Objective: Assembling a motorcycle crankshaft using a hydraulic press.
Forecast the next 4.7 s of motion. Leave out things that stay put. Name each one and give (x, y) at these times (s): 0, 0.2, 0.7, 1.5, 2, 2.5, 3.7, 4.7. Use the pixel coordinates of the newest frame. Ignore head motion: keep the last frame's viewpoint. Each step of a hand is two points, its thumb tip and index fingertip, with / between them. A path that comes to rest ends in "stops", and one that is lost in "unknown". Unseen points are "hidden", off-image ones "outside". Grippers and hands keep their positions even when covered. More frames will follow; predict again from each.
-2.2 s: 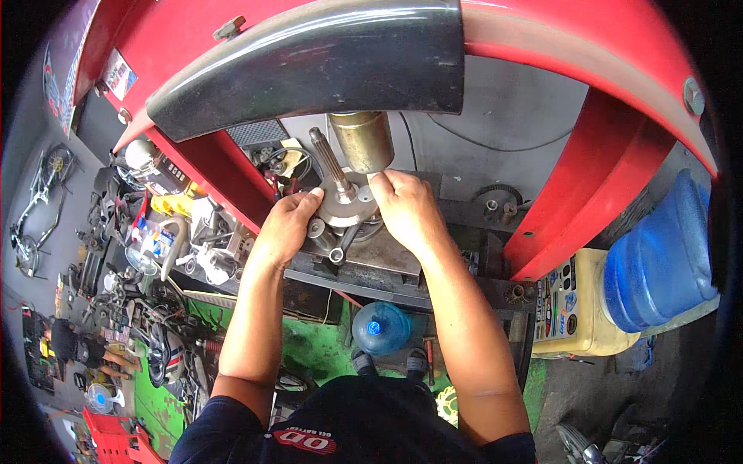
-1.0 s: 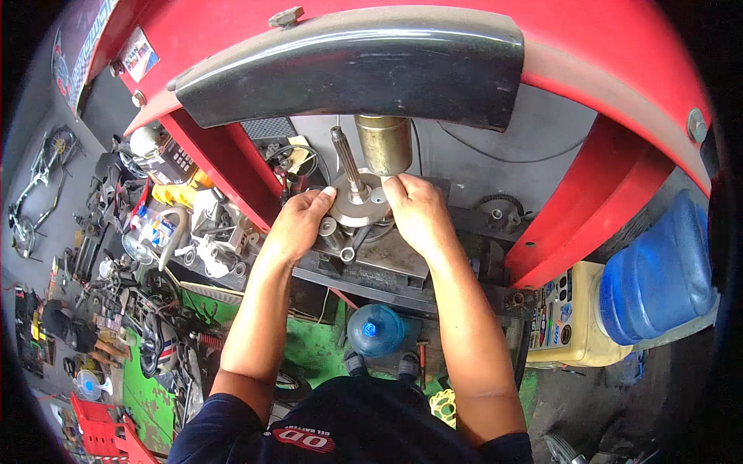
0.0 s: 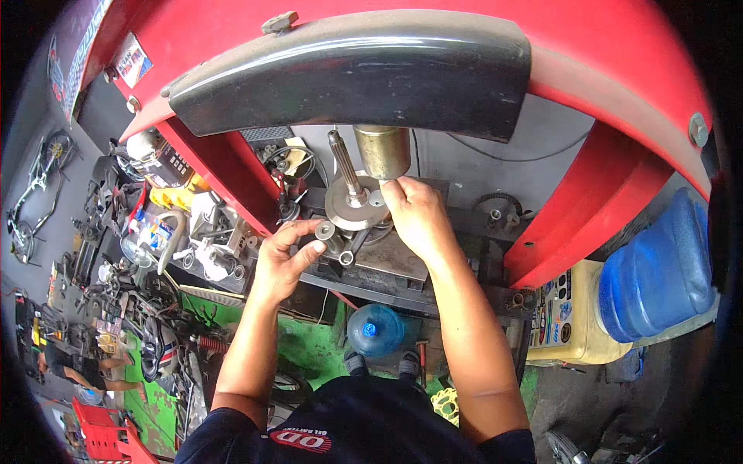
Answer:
left hand: (326, 249)/(323, 227) (325, 247)/(322, 226) (323, 245)/(319, 224) (322, 183)/(331, 197) (346, 181)/(343, 203) (351, 183)/(347, 203) (355, 182)/(350, 204) (349, 180)/(345, 201)
right hand: (387, 177)/(393, 196) (388, 176)/(392, 195) (388, 177)/(392, 196) (390, 180)/(394, 197) (389, 176)/(391, 189) (393, 175)/(396, 186) (409, 268)/(438, 265) (329, 254)/(358, 258)

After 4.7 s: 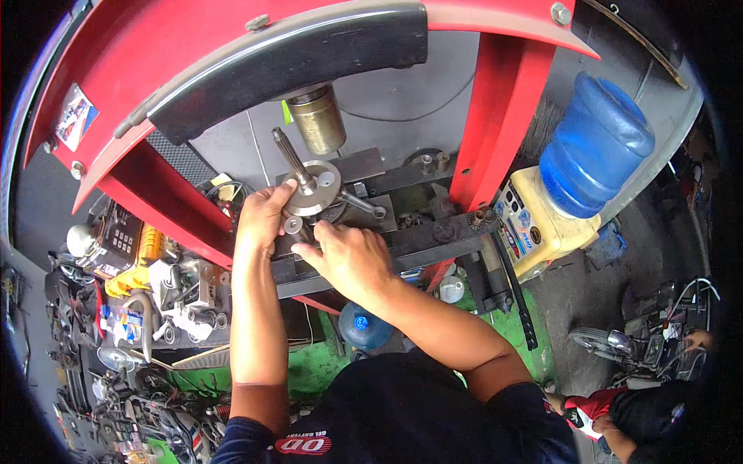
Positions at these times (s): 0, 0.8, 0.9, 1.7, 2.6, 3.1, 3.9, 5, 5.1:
shiny hollow steel sleeve: (442, 161) (442, 161) (442, 161) hidden (430, 164) (384, 146) (325, 170) stops
right hand: (302, 249)/(328, 242) (364, 261)/(388, 255) (374, 255)/(397, 250) (457, 172)/(459, 162) (450, 156)/(435, 151) (398, 149)/(391, 138) (330, 173)/(328, 132) (553, 153)/(548, 144) (533, 162)/(529, 155)

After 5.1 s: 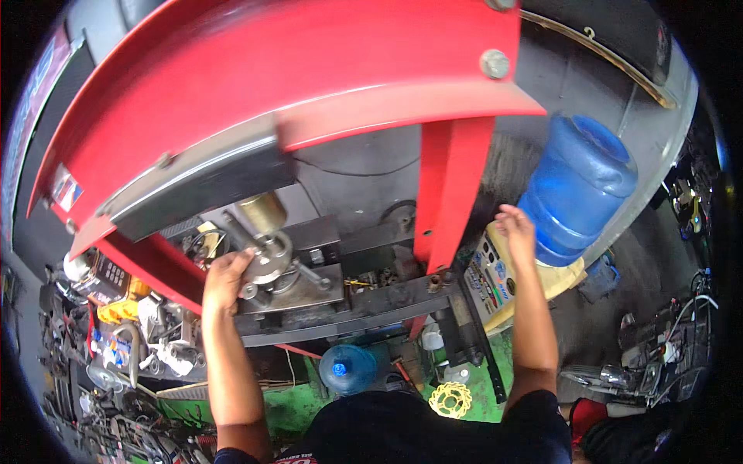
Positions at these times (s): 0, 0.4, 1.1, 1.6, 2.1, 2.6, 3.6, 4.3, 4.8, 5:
crankshaft with connecting rod: (266, 258) (265, 261) (264, 261) (263, 261) (270, 260) (276, 256) stops
left hand: (249, 248)/(252, 264) (247, 252)/(252, 264) (247, 252)/(252, 262) (246, 254)/(252, 261) (252, 250)/(257, 264) (258, 248)/(263, 263) (259, 243)/(263, 262) (264, 243)/(266, 263) stops
right hand: (505, 215)/(502, 207) (456, 221)/(455, 219) (435, 224)/(439, 221) (435, 223)/(437, 219) (463, 207)/(461, 199) (414, 289)/(408, 287) (307, 233)/(300, 238) (311, 228)/(307, 233) (295, 256)/(282, 235) (295, 257)/(282, 238)

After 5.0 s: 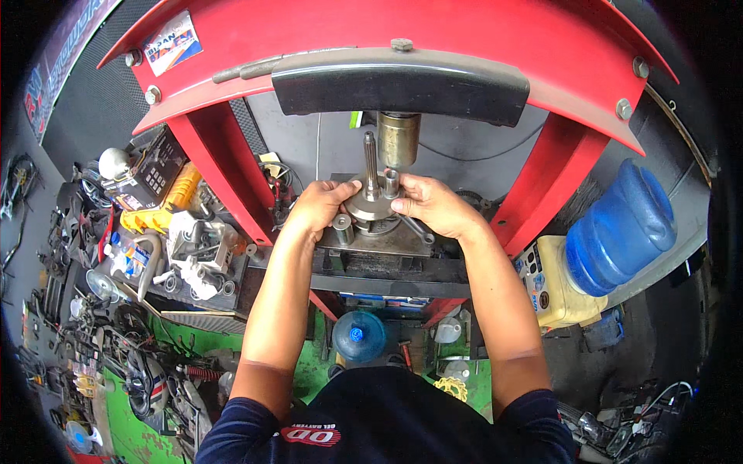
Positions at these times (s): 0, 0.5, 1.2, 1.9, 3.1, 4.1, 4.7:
crankshaft with connecting rod: (371, 200) (370, 199) (371, 198) (371, 198) (360, 199) (325, 186) (319, 186)
left hand: (357, 181)/(352, 200) (355, 180)/(350, 200) (355, 181)/(351, 201) (353, 182)/(353, 199) (335, 244)/(324, 234) (314, 241)/(307, 231) (321, 239)/(313, 233)

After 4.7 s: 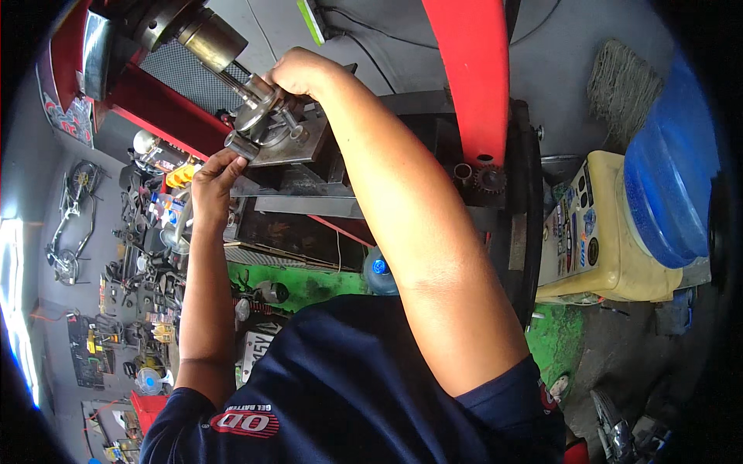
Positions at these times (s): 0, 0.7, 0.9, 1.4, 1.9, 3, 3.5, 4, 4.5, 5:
crankshaft with connecting rod: (258, 110) (255, 110) (255, 109) (255, 111) (268, 111) (329, 93) (329, 94) (326, 97) (313, 106) (299, 105)
steel bushing: hidden hidden hidden hidden hidden hidden hidden hidden (158, 209) (228, 143)
crumpled white rag: (206, 216) (206, 216) (206, 216) (206, 216) (206, 216) (219, 215) (172, 180) (204, 173) stops
left hand: (244, 161)/(243, 156) (250, 162)/(245, 166) (248, 162)/(243, 164) (245, 160)/(239, 160) (256, 162)/(248, 164) (217, 222)/(216, 219) (170, 188)/(171, 187) (226, 213)/(222, 212) (167, 208)/(164, 203) (239, 152)/(232, 123)
right hand: (269, 80)/(272, 87) (265, 82)/(273, 83) (262, 81)/(273, 84) (257, 81)/(274, 83) (274, 83)/(280, 94) (312, 60)/(323, 70) (308, 60)/(324, 70) (308, 66)/(322, 75) (302, 73)/(310, 83) (291, 75)/(298, 83)

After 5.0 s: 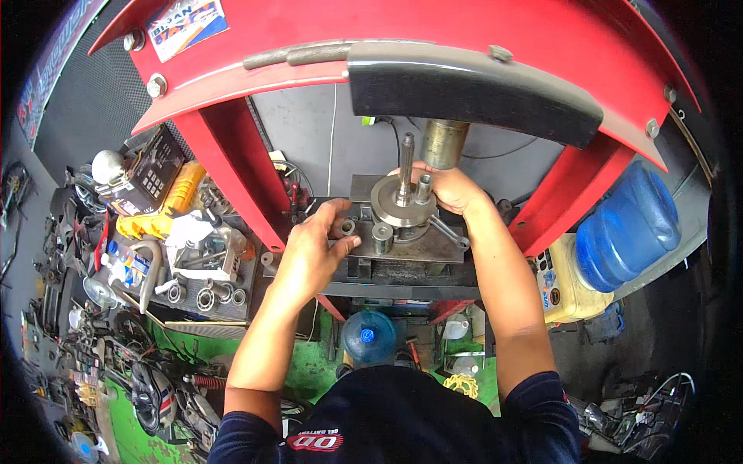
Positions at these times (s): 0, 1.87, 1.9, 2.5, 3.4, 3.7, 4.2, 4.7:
dark brownish steel pin: (268, 260) (268, 260) (268, 260) (268, 260) (268, 260) (305, 287) (384, 337) (497, 189)
left hand: (357, 240)/(345, 204) (390, 179)/(386, 193) (390, 178)/(386, 193) (403, 178)/(396, 188) (394, 178)/(388, 190) (388, 175)/(381, 190) stops
right hand: (407, 171)/(397, 176) (405, 170)/(395, 175) (406, 170)/(395, 174) (486, 243)/(481, 243) (276, 275)/(277, 252) (265, 268)/(259, 257) (375, 339)/(384, 324) (476, 196)/(482, 194)

